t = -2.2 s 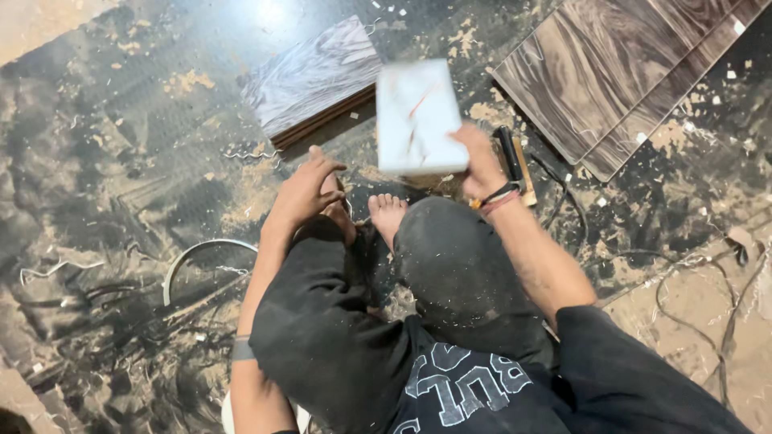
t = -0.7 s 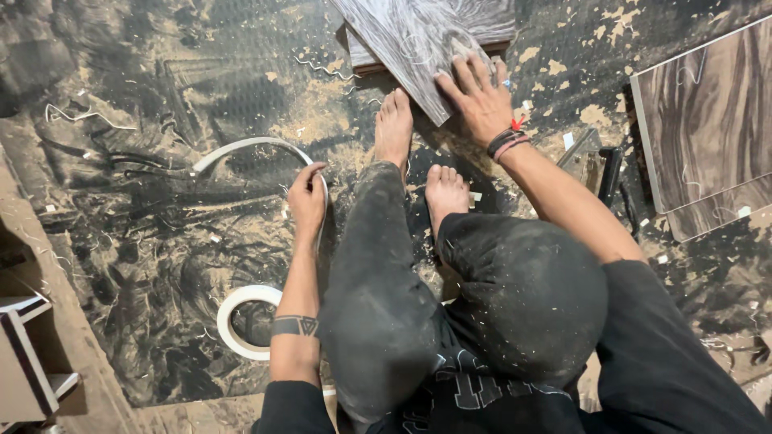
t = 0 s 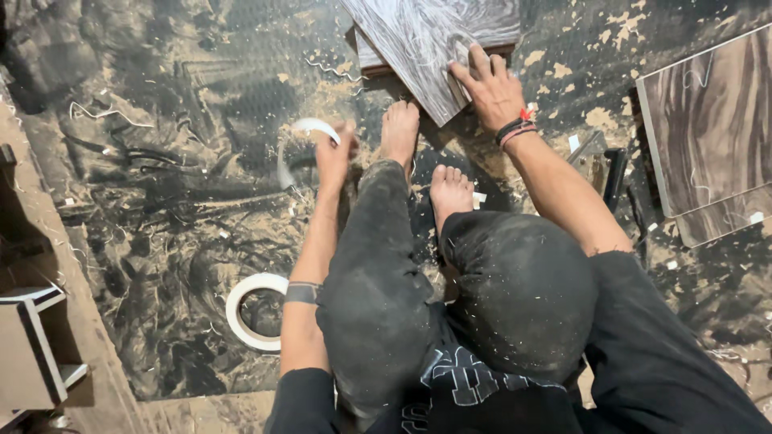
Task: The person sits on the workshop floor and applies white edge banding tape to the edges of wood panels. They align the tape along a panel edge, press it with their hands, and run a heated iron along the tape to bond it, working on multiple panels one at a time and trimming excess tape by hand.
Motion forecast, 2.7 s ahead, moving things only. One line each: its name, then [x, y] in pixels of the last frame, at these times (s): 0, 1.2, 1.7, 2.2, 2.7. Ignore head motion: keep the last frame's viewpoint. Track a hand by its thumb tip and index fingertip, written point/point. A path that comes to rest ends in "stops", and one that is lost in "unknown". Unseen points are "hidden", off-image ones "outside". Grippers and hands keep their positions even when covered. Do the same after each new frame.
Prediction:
grey wood-grain panel: [416, 46] [482, 121] [488, 119] [487, 115] [504, 114]
white edge banding tape: [311, 125] [490, 99] [496, 108] [494, 103] [522, 96]
left hand: [350, 122]/[345, 117] [449, 108]/[454, 83] [443, 115]/[443, 94] [436, 104]/[437, 85] [481, 97]/[483, 87]
right hand: [478, 89]/[454, 64] [526, 97]/[528, 71] [531, 91]/[537, 68] stops

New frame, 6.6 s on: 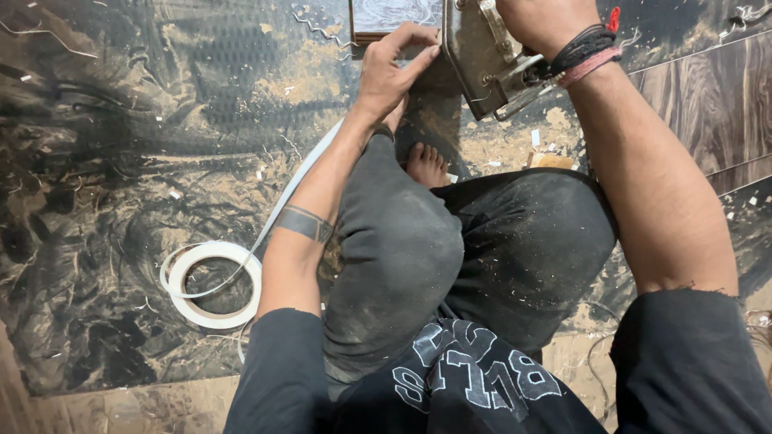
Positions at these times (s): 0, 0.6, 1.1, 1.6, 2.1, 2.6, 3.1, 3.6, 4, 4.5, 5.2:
grey wood-grain panel: [434, 63] [451, 57] [496, 63] [503, 62] [474, 62] [476, 56] [505, 58] [505, 58] [474, 66] [517, 59] [508, 54]
white edge banding tape: [308, 163] [453, 36] [505, 44] [513, 44] [462, 42] [479, 38] [514, 39] [523, 46] [464, 51] [538, 45] [520, 40]
metal iron with black handle: hidden hidden [591, 88] [559, 173] [562, 170] stops
left hand: [433, 51]/[431, 39] [437, 52]/[438, 21] [446, 62]/[450, 44] [453, 49]/[451, 38] [442, 57]/[446, 32] [445, 47]/[446, 27] [479, 37]/outside [541, 14]/outside [633, 37]/outside [529, 90]/outside [517, 72]/outside

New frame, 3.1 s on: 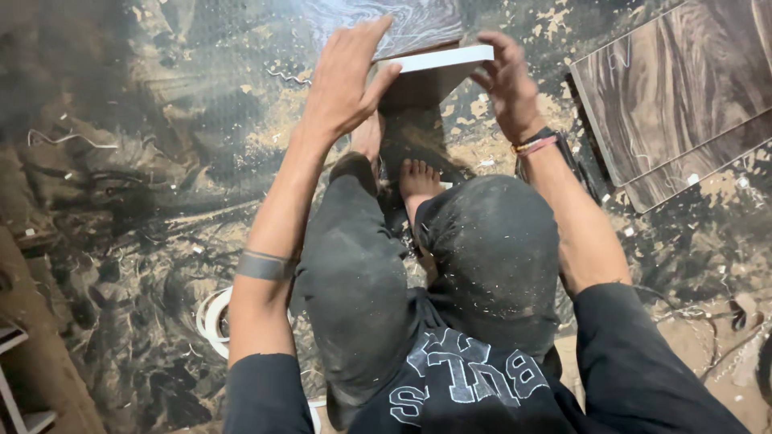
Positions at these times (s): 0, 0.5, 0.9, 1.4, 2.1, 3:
grey wood-grain panel: [431, 77] [444, 72] [424, 83] [451, 72] [442, 69] [442, 69]
white edge banding tape: [434, 59] [458, 57] [410, 72] [468, 55] [451, 53] [453, 51]
left hand: [393, 68]/[382, 22] [460, 27]/outside [561, 23]/outside [467, 99]/[464, 11] [449, 86]/[449, 12] [429, 83]/[437, 29]
right hand: [511, 54]/[485, 43] [447, 82]/[460, 52] [449, 88]/[451, 69] [454, 78]/[464, 47] [451, 78]/[460, 55] [485, 42]/[504, 42]

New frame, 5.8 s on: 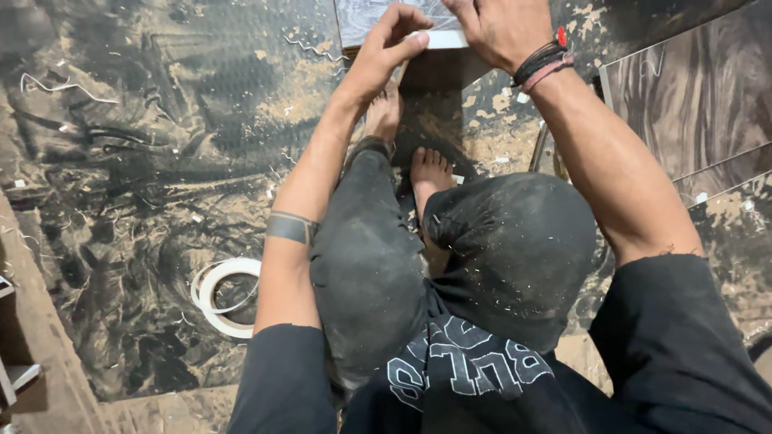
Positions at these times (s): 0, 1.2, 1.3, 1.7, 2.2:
grey wood-grain panel: [440, 58] [444, 73] [443, 72] [457, 67] [481, 65]
white edge banding tape: [442, 40] [442, 63] [442, 62] [458, 58] [491, 51]
left hand: [423, 41]/[422, 26] [391, 77]/[387, 63] [391, 75]/[387, 63] [425, 75]/[440, 43] [468, 62]/[468, 55]
right hand: [450, 6]/[461, 5] [502, 72]/[510, 55] [499, 71]/[505, 55] [495, 65]/[500, 55] [560, 58]/[586, 41]

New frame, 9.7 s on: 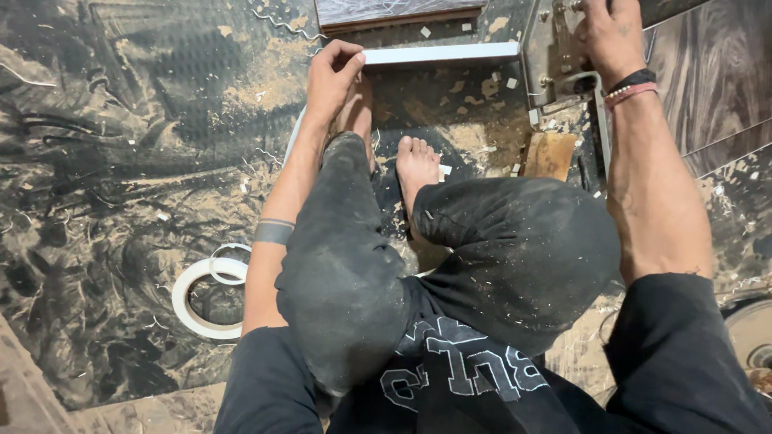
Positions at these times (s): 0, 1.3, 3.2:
metal iron with black handle: [562, 58] [566, 66] [568, 135]
left hand: [365, 52]/[364, 49] [371, 61]/[374, 46] [407, 58]/[403, 17]
right hand: outside/[579, 12] [588, 8]/[592, 27] [474, 27]/[484, 14]

